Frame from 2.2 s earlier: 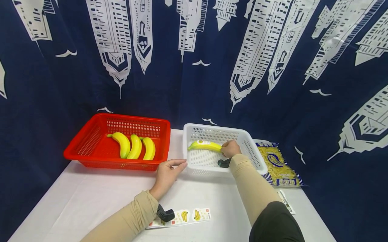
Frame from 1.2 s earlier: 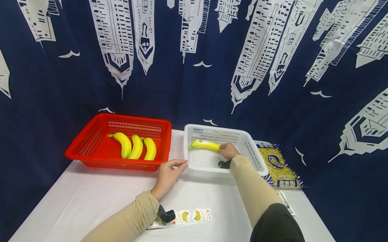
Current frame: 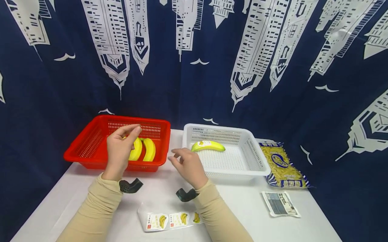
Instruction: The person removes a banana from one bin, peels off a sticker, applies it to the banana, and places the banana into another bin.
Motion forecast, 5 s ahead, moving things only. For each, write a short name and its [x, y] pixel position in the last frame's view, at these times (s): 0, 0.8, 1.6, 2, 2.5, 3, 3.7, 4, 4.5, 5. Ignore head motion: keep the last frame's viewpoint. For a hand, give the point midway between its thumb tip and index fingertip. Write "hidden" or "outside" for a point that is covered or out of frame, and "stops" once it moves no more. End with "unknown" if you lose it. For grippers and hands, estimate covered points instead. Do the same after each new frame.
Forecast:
yellow banana: [124, 144] [124, 144] [124, 144] [124, 144] [125, 145] [126, 148] [128, 144] [125, 135] [142, 138] [168, 166]
left hand: [144, 127] [121, 114] [118, 134] [122, 140] [125, 141] [120, 147] [118, 141] [115, 133] [130, 141] [155, 173]
right hand: [176, 154] [166, 164] [166, 164] [166, 164] [166, 164] [166, 164] [166, 164] [166, 164] [180, 144] [193, 172]

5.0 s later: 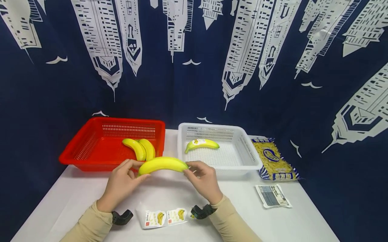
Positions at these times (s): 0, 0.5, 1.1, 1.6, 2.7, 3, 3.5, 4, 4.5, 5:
yellow banana: [163, 163] [170, 186] stops
white strip of banana stickers: [169, 217] [169, 217] [169, 217] [169, 217] [171, 202] [174, 202] [173, 205] stops
banana picture sticker: [155, 218] [155, 218] [155, 218] [155, 218] [165, 200] [166, 192] [161, 186] [162, 190] [165, 194] [167, 195]
left hand: [151, 171] [161, 192] [161, 194] [160, 185] [160, 182] [169, 190] [166, 185] [168, 190] [170, 196] [169, 194]
right hand: [188, 168] [194, 189] [194, 194] [193, 188] [174, 200] [174, 195] stops

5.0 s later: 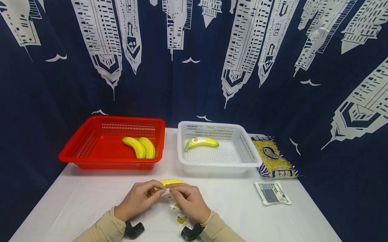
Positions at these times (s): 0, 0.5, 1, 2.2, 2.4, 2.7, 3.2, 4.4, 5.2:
right hand: [173, 191] [175, 190] [175, 189] [178, 190] [179, 189] [179, 189] [181, 188] [185, 184] [191, 181]

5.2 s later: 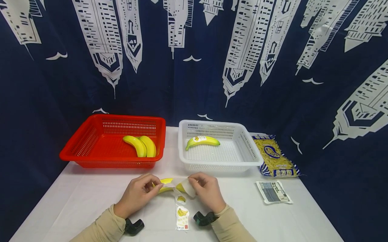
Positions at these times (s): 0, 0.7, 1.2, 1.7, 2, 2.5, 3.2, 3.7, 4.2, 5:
white strip of banana stickers: [181, 198] [180, 195] [181, 193] [190, 193] [204, 190] [207, 188] [211, 186] stops
right hand: [192, 180] [197, 178] [200, 176] [212, 175] [228, 175] [231, 173] [184, 189] [181, 189] stops

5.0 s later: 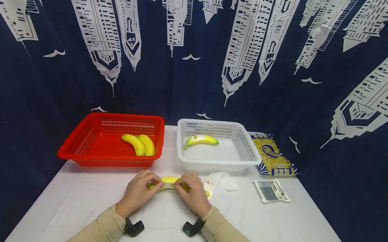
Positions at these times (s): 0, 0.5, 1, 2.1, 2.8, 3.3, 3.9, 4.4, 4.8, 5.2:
right hand: [179, 186] [178, 187] [176, 189] [177, 189] [172, 197] [176, 191] [176, 191] [175, 189] [176, 187] [177, 185]

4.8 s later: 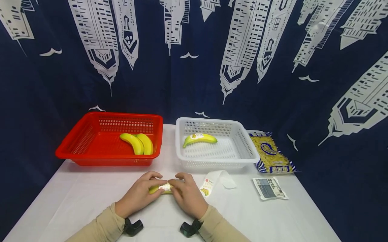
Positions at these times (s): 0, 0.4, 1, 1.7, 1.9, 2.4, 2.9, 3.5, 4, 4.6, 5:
yellow banana: [166, 187] [166, 186] [165, 187] [168, 187] [171, 187] [177, 186] [183, 185] [201, 167] [203, 137] [200, 146] [200, 144]
banana picture sticker: [167, 186] [167, 186] [168, 186] [171, 186] [174, 186] [180, 184] [186, 183] [204, 167] [206, 135] [203, 144] [203, 143]
left hand: [170, 187] [169, 186] [167, 187] [168, 184] [168, 176] [182, 157] stops
right hand: [174, 186] [175, 184] [176, 187] [187, 188] [190, 188] [196, 187] [201, 185] [219, 169] [221, 139] [215, 148] [215, 145]

